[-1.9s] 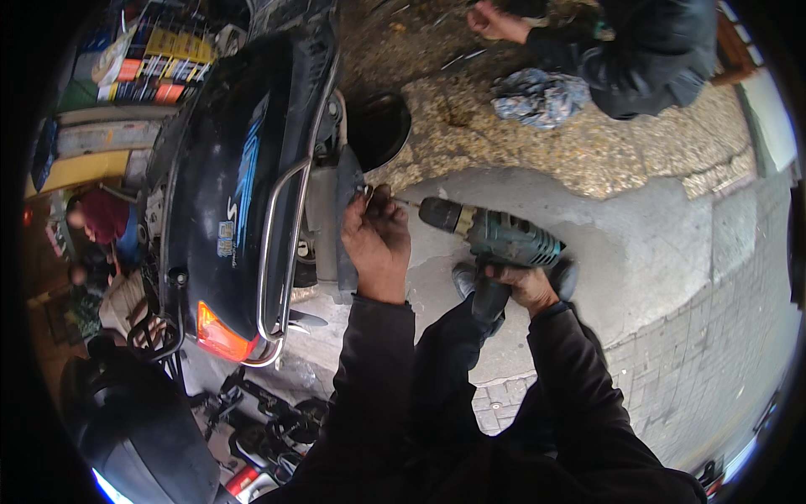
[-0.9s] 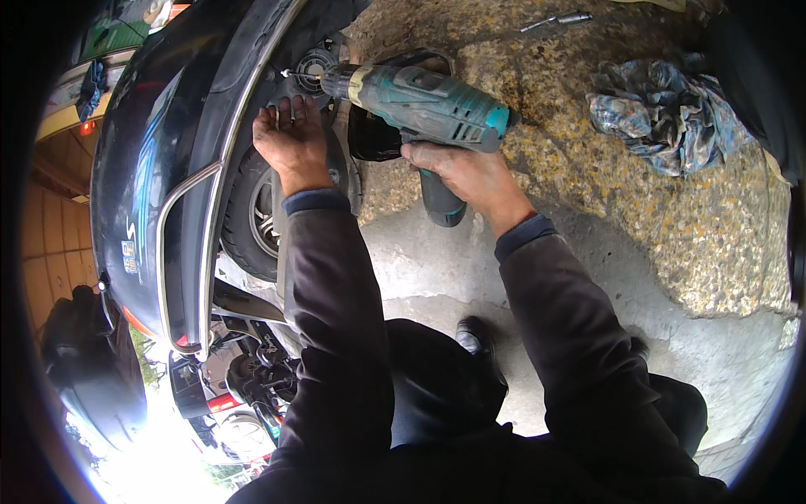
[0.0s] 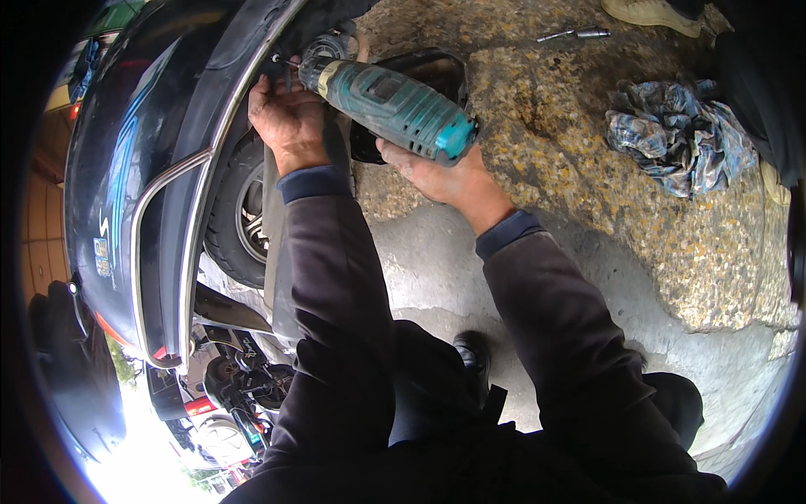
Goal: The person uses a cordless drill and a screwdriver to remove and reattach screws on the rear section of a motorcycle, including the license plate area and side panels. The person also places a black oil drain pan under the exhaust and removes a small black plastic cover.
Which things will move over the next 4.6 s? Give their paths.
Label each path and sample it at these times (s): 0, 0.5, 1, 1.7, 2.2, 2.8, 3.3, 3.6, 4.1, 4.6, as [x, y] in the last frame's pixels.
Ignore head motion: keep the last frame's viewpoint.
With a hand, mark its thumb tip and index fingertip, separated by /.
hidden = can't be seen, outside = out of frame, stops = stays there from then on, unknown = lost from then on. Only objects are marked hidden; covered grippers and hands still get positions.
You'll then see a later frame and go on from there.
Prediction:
teal cordless drill: [393, 108] [412, 102] [416, 90] [421, 85] [461, 101] [620, 157] [576, 178] [555, 183] [622, 187] [583, 160]
left hand: [262, 78]/[270, 59] [270, 77]/[271, 69] [272, 74]/[275, 70] [278, 72]/[284, 64] [284, 76]/[286, 70] [371, 172]/[373, 164] [342, 440]/[336, 424] [313, 423]/[314, 410] [290, 438]/[292, 422] [384, 417]/[367, 380]
right hand: [379, 148]/[384, 131] [389, 138]/[388, 122] [395, 118]/[396, 92] [398, 107]/[403, 86] [440, 130]/[438, 101] [613, 207]/[603, 187] [584, 229]/[591, 209] [575, 221]/[581, 199] [628, 222]/[627, 221] [572, 189]/[574, 186]

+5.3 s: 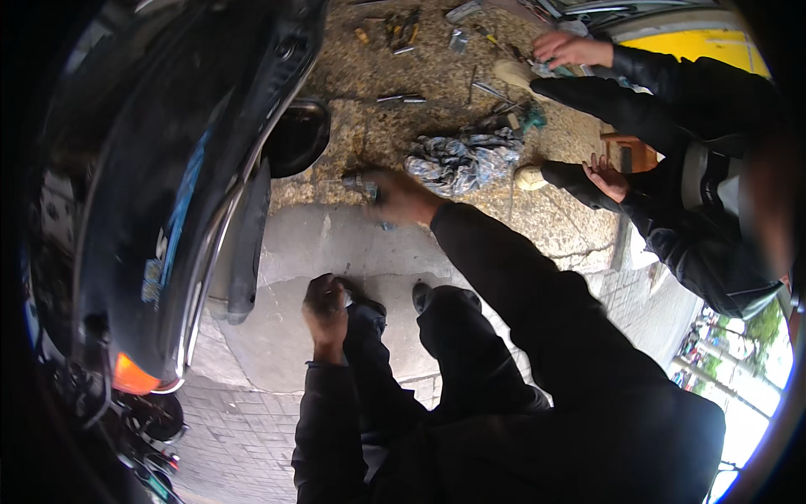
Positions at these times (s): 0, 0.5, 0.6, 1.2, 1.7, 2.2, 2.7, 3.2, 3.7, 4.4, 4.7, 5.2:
curved black plastic cover: hidden outside outside [464, 11] [466, 16] [376, 319] [297, 479] [201, 473] [144, 409] [124, 362] [120, 338] [117, 311]
left hand: [336, 285]/[330, 277] [280, 194]/[281, 193] [304, 218]/[306, 220] [419, 209]/[412, 209] [395, 146]/[385, 144] [297, 271]/[316, 246] [271, 410]/[240, 385] [177, 433]/[155, 410] [105, 357]/[108, 341] [94, 334]/[92, 323] [96, 328]/[96, 320] [92, 335]/[92, 319]
right hand: [368, 202]/[362, 180] [486, 102]/[482, 102] [474, 68]/[475, 66] [466, 24]/[464, 29] [528, 65]/[522, 70] [469, 297]/[472, 298] [357, 449]/[344, 425] [248, 440]/[239, 428] [169, 409]/[157, 402] [152, 390]/[144, 388] [148, 389]/[140, 380] [145, 381]/[138, 380]

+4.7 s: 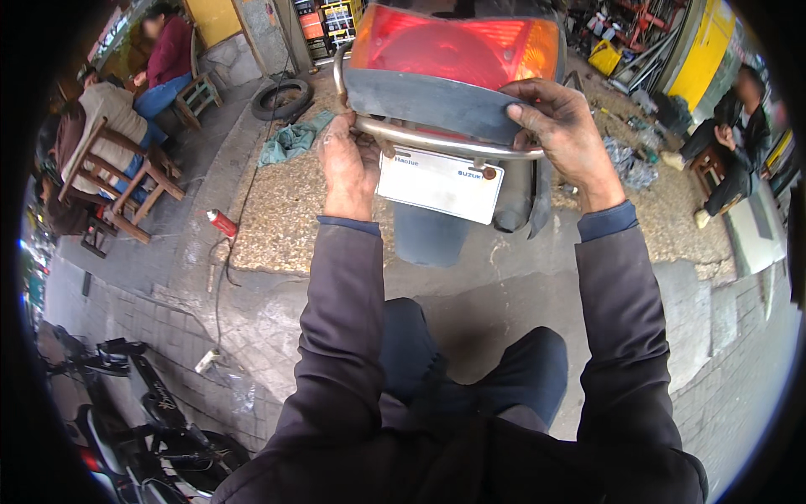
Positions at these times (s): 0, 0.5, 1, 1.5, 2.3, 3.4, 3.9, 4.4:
curved black plastic cover: [431, 103] [426, 100] [454, 116] [433, 104] [443, 90] [437, 122] stops
left hand: [348, 112]/[356, 106] [349, 96]/[358, 96] [350, 81]/[367, 78] [341, 91]/[354, 87] [352, 111]/[361, 108] [373, 125]/[370, 121] [370, 124]/[367, 121] [368, 125]/[362, 121]
right hand: [507, 110]/[499, 95] [497, 108]/[500, 90] [502, 114]/[520, 105] [494, 116]/[507, 95] [512, 112]/[524, 92] [493, 163]/[514, 119] [513, 150]/[527, 129] [511, 150]/[524, 128]

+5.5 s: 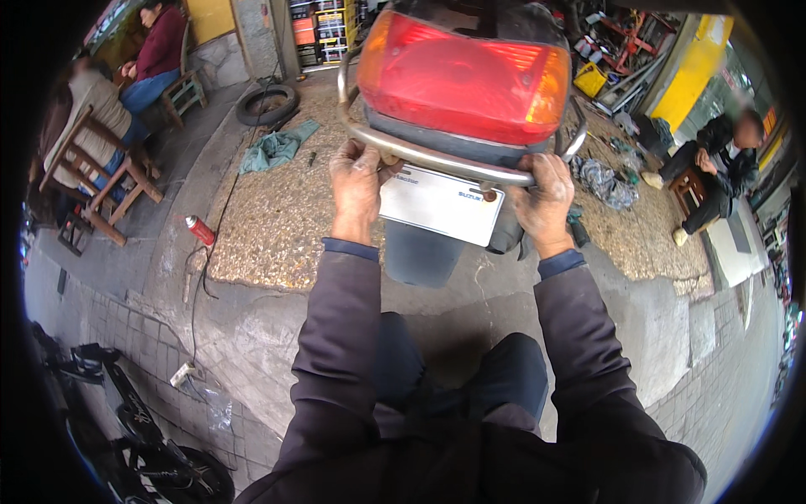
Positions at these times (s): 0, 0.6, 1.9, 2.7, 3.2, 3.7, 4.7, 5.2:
curved black plastic cover: [447, 144] [449, 140] [470, 139] [474, 148] [468, 156] [458, 154] [442, 150] [445, 148]
left hand: [377, 137]/[377, 135] [382, 138]/[386, 138] [399, 138]/[407, 138] [399, 144]/[409, 142] [382, 132]/[403, 135] [372, 135]/[397, 138] [462, 170]/[455, 156] [467, 159]/[462, 155]
right hand: [516, 177]/[525, 169] [509, 171]/[529, 172] [531, 185]/[551, 172] [518, 189]/[554, 161] [520, 181]/[549, 162] [514, 177]/[542, 164] [504, 171]/[531, 160] [498, 166]/[529, 166]

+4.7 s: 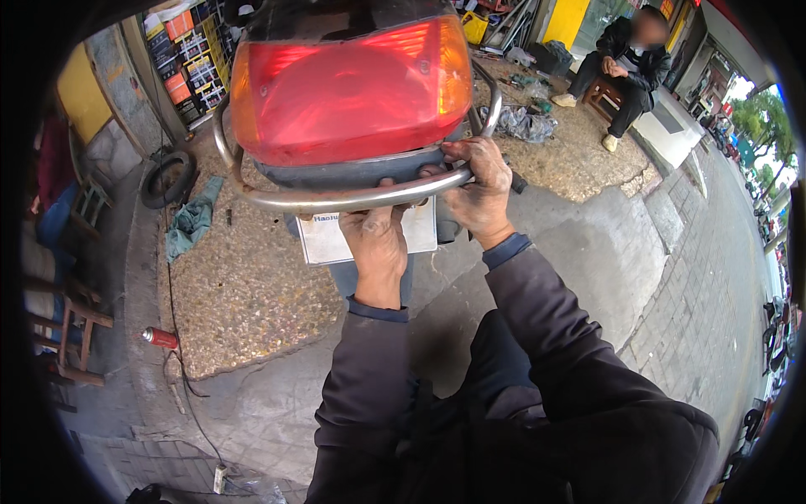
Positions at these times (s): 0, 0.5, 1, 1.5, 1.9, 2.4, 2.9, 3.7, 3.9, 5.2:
teal cordless drill: [516, 181] [516, 181] [516, 181] [516, 181] [516, 181] [516, 181] [514, 188] [518, 211] [519, 228] [317, 316]
curved black plastic cover: [353, 173] [358, 170] [364, 144] [391, 130] [343, 155] [373, 123] stops
left hand: [382, 188]/[369, 175] [383, 174]/[376, 171] [349, 170]/[350, 172] [290, 191]/[292, 179] [258, 205]/[273, 175] [357, 183]/[341, 141] [178, 226]/[144, 193] unknown
right hand: [427, 170]/[452, 148] [418, 167]/[452, 157] [442, 164]/[454, 146] [449, 159]/[460, 142] [420, 168]/[435, 150] [506, 224]/[512, 209] [513, 190]/[519, 177] [519, 228]/[525, 220] [530, 243]/[526, 242] [332, 346]/[321, 340]

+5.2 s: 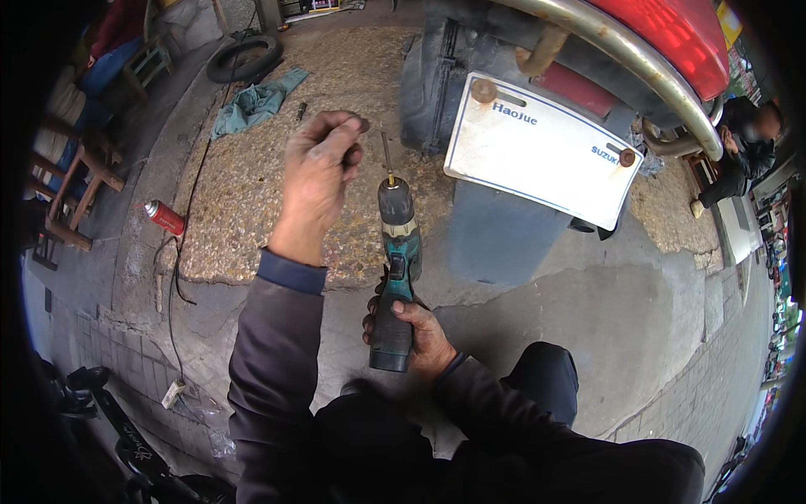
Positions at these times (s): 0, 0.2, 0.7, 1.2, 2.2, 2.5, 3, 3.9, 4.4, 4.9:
teal cordless drill: [401, 258] [399, 247] [398, 245] [398, 231] [421, 185] [427, 180] [394, 289] [415, 315] [408, 399] [500, 476]
small metal screw: [366, 123] [385, 101] [391, 111] [418, 84] [477, 34] [475, 36] hidden hidden hidden hidden
left hand: [350, 126]/[349, 124] [367, 109]/[368, 105] [372, 102]/[373, 99] [451, 89]/[443, 87] [482, 45]/[473, 44] [479, 46]/[470, 43] [478, 54]/[470, 45] [356, 281]/[358, 280] [307, 388]/[304, 373] [300, 494]/[305, 479]
right hand: [394, 307]/[378, 292] [392, 299]/[380, 287] [378, 285]/[371, 282] [393, 242]/[364, 264] [421, 187]/[389, 208] [419, 189]/[394, 207] [413, 193]/[378, 195] [430, 346]/[436, 353] [449, 434]/[453, 444] [506, 478]/[516, 485]

